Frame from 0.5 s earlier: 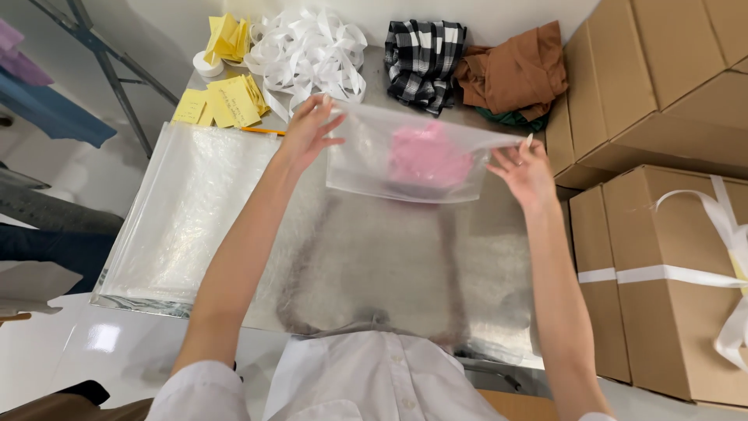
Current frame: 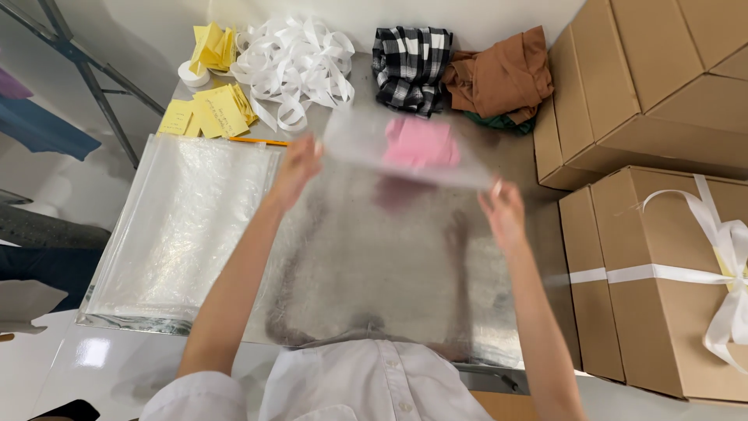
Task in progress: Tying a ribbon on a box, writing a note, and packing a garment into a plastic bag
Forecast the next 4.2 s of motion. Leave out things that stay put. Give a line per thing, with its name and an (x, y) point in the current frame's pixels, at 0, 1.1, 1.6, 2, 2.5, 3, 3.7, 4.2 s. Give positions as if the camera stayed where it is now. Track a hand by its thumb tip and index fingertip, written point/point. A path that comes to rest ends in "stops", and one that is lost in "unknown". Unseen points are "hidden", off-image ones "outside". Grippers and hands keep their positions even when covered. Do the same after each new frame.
clear plastic bag with pink garment: (407, 147) (400, 214) (398, 203) (398, 203) (398, 203) (400, 204) (395, 211) (343, 215)
left hand: (310, 139)/(319, 146) (329, 209)/(326, 216) (326, 197)/(317, 189) (410, 189)/(409, 171) (406, 191)/(407, 171) (401, 192)/(398, 173) (333, 188)/(321, 193) (268, 199)/(272, 205)
right hand: (499, 184)/(500, 186) (464, 235)/(466, 239) (473, 218)/(491, 211) (416, 192)/(426, 170) (413, 192)/(424, 173) (414, 195)/(426, 175) (465, 212)/(470, 221) (420, 209)/(417, 214)

